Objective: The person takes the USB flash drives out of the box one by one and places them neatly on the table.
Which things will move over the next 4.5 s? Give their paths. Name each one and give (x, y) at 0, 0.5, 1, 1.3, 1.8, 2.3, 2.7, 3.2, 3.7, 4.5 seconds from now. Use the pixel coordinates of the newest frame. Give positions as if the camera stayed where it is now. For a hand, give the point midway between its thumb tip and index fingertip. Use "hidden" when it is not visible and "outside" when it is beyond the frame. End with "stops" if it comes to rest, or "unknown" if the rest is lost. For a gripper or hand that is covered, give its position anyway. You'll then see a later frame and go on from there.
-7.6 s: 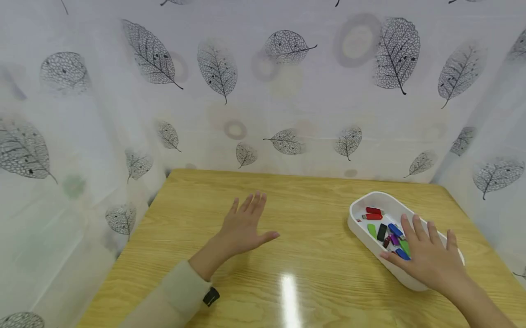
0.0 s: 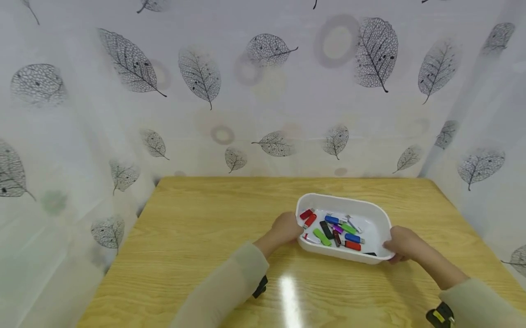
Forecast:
white plastic box: (344, 229) (334, 228) (321, 229) (318, 230) (315, 233) stops
blue USB flash drive: (332, 220) (332, 220) (332, 220) (332, 220) (332, 220) (332, 220) (332, 220) (332, 220) (332, 220) (300, 220)
left hand: (300, 230) (290, 233) (279, 238) (275, 240) (271, 244) (270, 239) (267, 218) (283, 212) (300, 207) (308, 224)
right hand: (388, 246) (379, 245) (366, 244) (363, 246) stops

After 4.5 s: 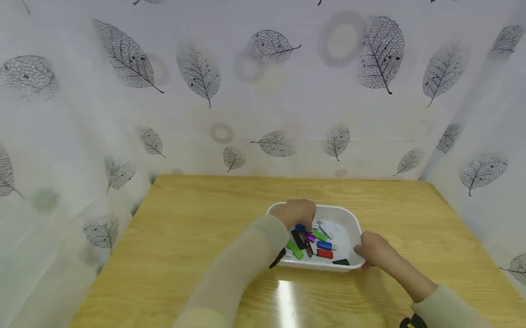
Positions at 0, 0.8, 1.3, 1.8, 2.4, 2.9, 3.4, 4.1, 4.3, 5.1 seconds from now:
blue USB flash drive: (301, 228) (296, 228) hidden hidden (288, 216) (268, 198) (255, 203) hidden hidden hidden

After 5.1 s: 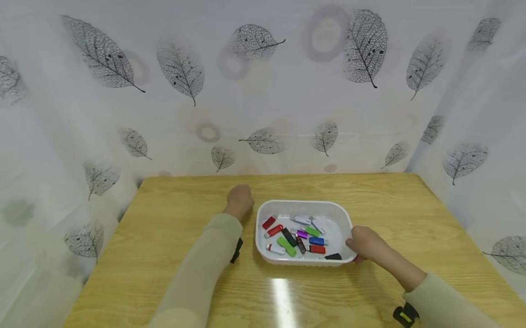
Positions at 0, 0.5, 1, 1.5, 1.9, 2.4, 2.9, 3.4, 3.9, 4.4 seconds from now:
left hand: (247, 200) (247, 191) (261, 191) (277, 196) (289, 201) (298, 209) (302, 211) (306, 214) (307, 214) (304, 217)

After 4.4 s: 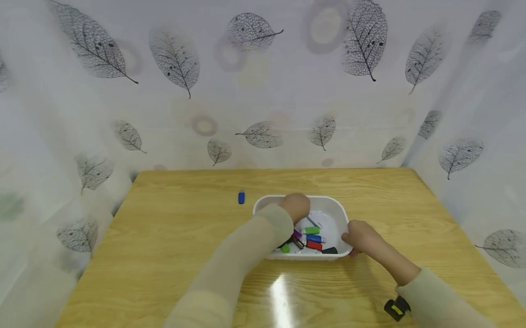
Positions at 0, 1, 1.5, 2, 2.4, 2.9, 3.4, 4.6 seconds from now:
white USB flash drive: hidden (288, 216) (278, 196) (255, 187) (240, 184) hidden hidden (228, 199)
left hand: (301, 212) (292, 215) (278, 195) (253, 189) (238, 187) (226, 190) (226, 191) (230, 192)

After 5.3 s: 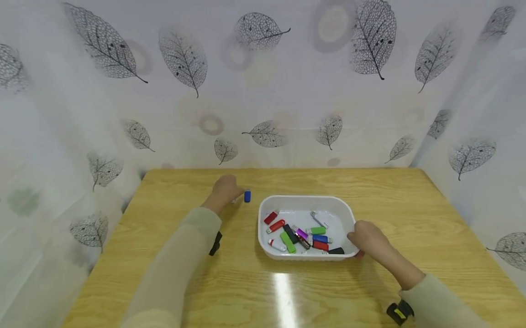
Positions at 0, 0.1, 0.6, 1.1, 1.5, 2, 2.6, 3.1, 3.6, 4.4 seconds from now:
dark red USB flash drive: (270, 218) (270, 218) (270, 218) (270, 218) (270, 218) (270, 218) hidden hidden (271, 218) (253, 203)
left hand: (239, 191) (241, 192) (257, 192) (274, 202) (274, 208) (276, 213) (279, 217) (275, 225) (276, 219) (259, 205)

